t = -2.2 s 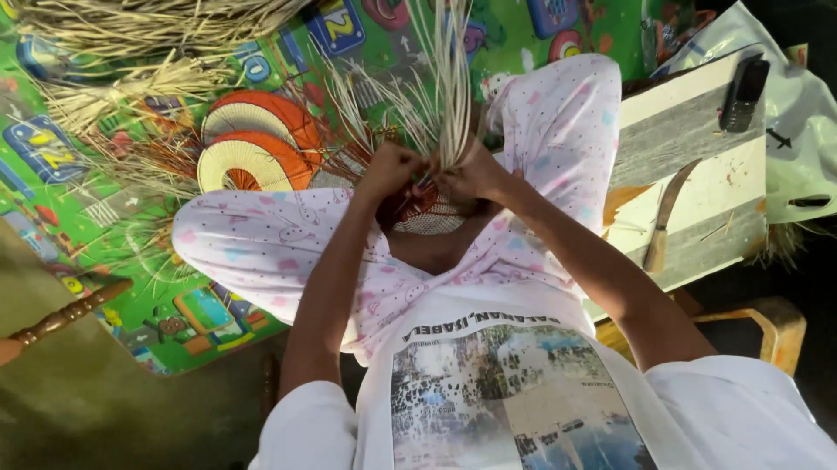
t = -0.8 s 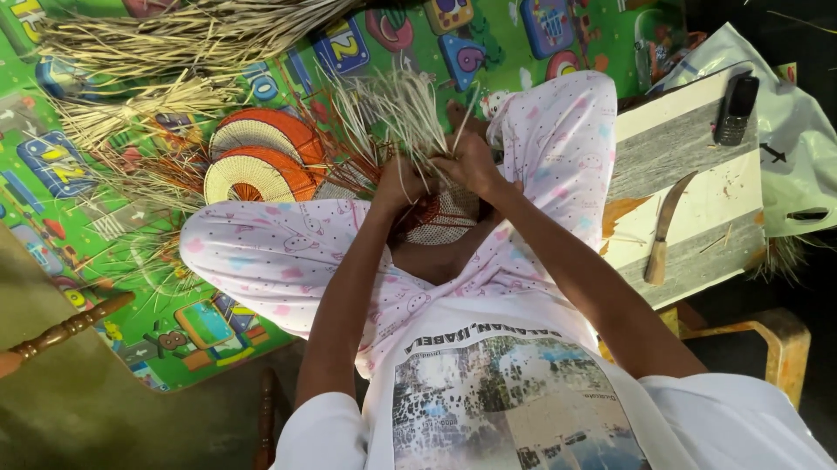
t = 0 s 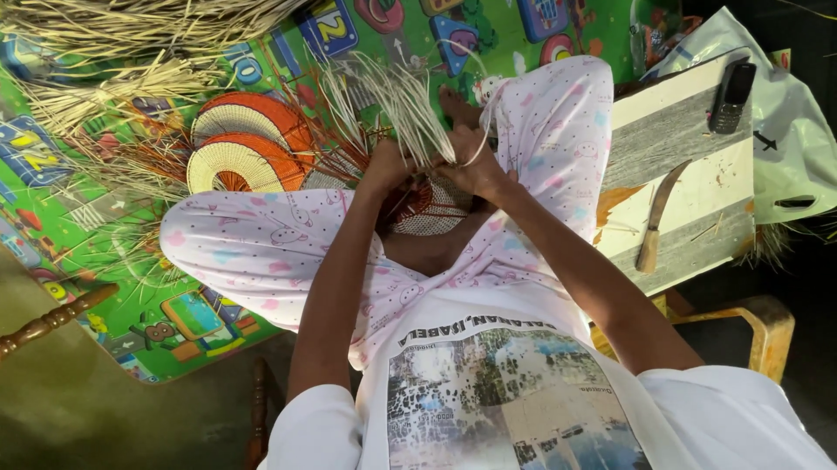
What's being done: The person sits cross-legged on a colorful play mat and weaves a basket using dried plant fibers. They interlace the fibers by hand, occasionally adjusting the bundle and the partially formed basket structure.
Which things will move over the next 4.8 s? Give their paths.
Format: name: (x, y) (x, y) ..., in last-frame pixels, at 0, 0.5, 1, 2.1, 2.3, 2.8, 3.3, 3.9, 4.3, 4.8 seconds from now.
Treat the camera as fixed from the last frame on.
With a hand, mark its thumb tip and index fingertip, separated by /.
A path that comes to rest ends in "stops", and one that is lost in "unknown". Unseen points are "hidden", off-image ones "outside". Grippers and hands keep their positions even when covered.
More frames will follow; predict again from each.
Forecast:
bundle of pale weaving fibers: (412, 117) (410, 120) (412, 118) (422, 108) (438, 108) (435, 110) (421, 110) (427, 110) (419, 107) (415, 103)
left hand: (418, 160)/(404, 169) (423, 166)/(416, 177) (422, 163)/(419, 172) (431, 144)/(421, 154) (429, 154)/(421, 153) (423, 155)/(413, 136) (431, 151)/(416, 127) (418, 163)/(416, 159) (441, 145)/(428, 127) (420, 152)/(417, 138)
right hand: (428, 168)/(435, 158) (426, 162)/(437, 142) (438, 150)/(437, 145) (443, 142)/(440, 138) (435, 155)/(446, 143) (428, 162)/(434, 147) (431, 156)/(431, 149) (446, 161)/(440, 143) (432, 150)/(432, 141) (436, 143)/(436, 139)

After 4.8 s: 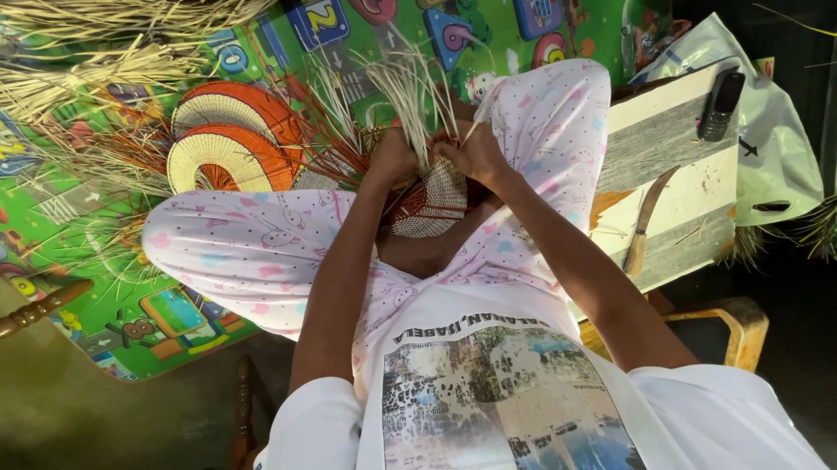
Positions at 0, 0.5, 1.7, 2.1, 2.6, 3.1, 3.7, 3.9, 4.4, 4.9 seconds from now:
left hand: (417, 155)/(413, 140) (416, 161)/(407, 148) (411, 160)/(407, 156) (412, 160)/(412, 158) (408, 159)/(408, 150) (406, 158)/(405, 151) (421, 153)/(408, 163) (410, 152)/(406, 152) (419, 151)/(409, 164) (420, 157)/(412, 165)
right hand: (434, 146)/(434, 142) (442, 126)/(434, 121) (433, 139)/(439, 130) (440, 150)/(443, 140) (427, 143)/(436, 138) (430, 142)/(439, 136) (434, 142)/(445, 141) (440, 145)/(449, 147) (444, 132)/(450, 136) (441, 143)/(451, 144)

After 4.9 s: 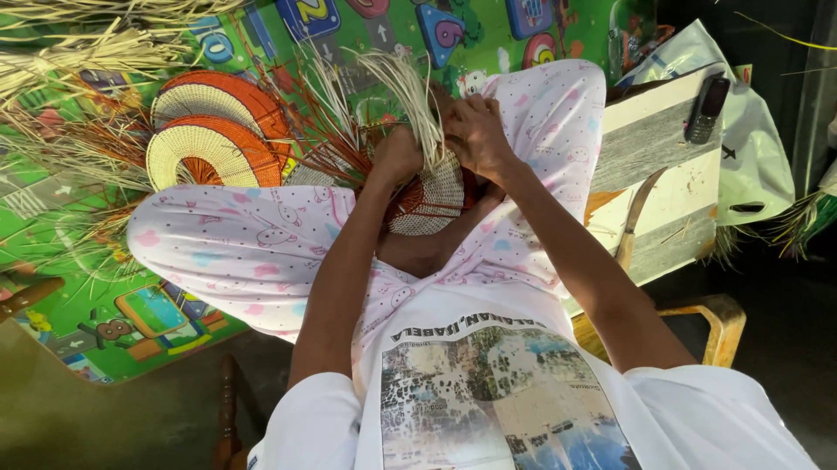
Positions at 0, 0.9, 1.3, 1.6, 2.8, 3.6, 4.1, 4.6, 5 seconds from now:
bundle of pale weaving fibers: (416, 102) (413, 101) (426, 102) (424, 103) (413, 98) (407, 131) (495, 212) stops
left hand: (418, 153)/(409, 160) (411, 145)/(408, 152) (419, 149)/(413, 157) (416, 145)/(408, 153) (412, 132)/(407, 140) (299, 9)/(273, 8) (488, 198)/(476, 137) (438, 150)/(456, 128) (442, 141)/(439, 131)
right hand: (440, 139)/(450, 140) (436, 142)/(442, 138) (445, 136)/(442, 129) (446, 132)/(444, 124) (433, 165)/(437, 128) (593, 225)/(585, 246) (644, 215)/(658, 199) (460, 147)/(450, 134) (454, 127)/(452, 125)

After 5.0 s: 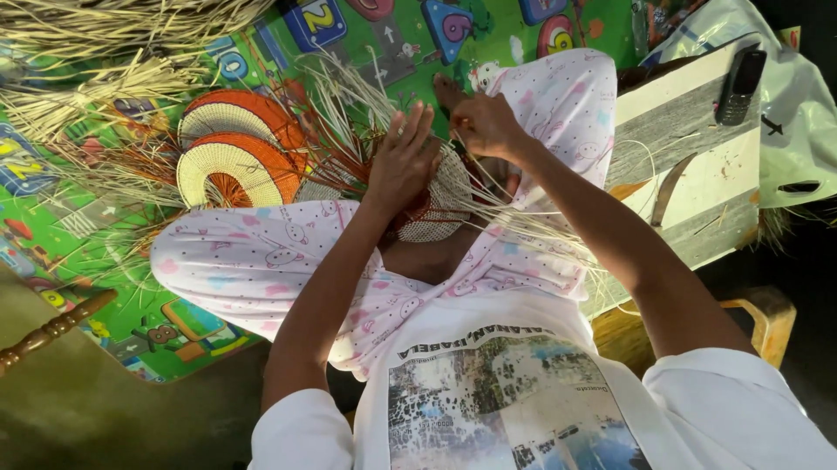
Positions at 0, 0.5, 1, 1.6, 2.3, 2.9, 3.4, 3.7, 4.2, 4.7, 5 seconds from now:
left hand: (440, 148)/(435, 137) (441, 146)/(432, 154) (445, 122)/(447, 134) (451, 134)/(451, 130) (451, 142)/(443, 149) (448, 130)/(435, 133) (421, 179)/(412, 180) (394, 216)/(390, 224) (275, 221)/(266, 215) (346, 371)/(339, 377) (349, 372)/(333, 390)
right hand: (454, 129)/(452, 128) outside/(519, 8) unknown

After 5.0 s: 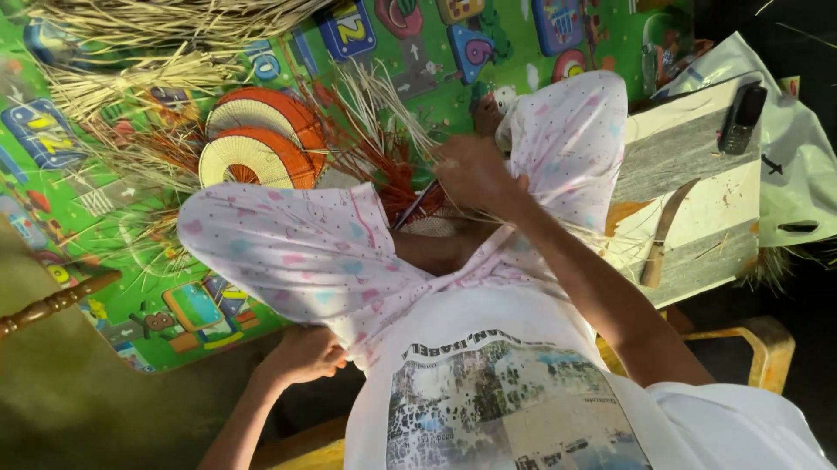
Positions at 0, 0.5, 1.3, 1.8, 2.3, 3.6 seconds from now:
bundle of pale weaving fibers: (507, 211) (494, 202) (548, 190) (427, 100) (433, 98) (414, 108)
left hand: (350, 349)/(333, 365) (434, 122)/(441, 139) (430, 170)/(433, 172) (434, 173)/(430, 173) (436, 169)/(432, 170) (433, 167)/(434, 156)
right hand: (441, 166)/(424, 153) (454, 146)/(455, 145) (440, 213)/(436, 188) (421, 151)/(431, 140) (435, 146)/(443, 125) (428, 145)/(445, 129)

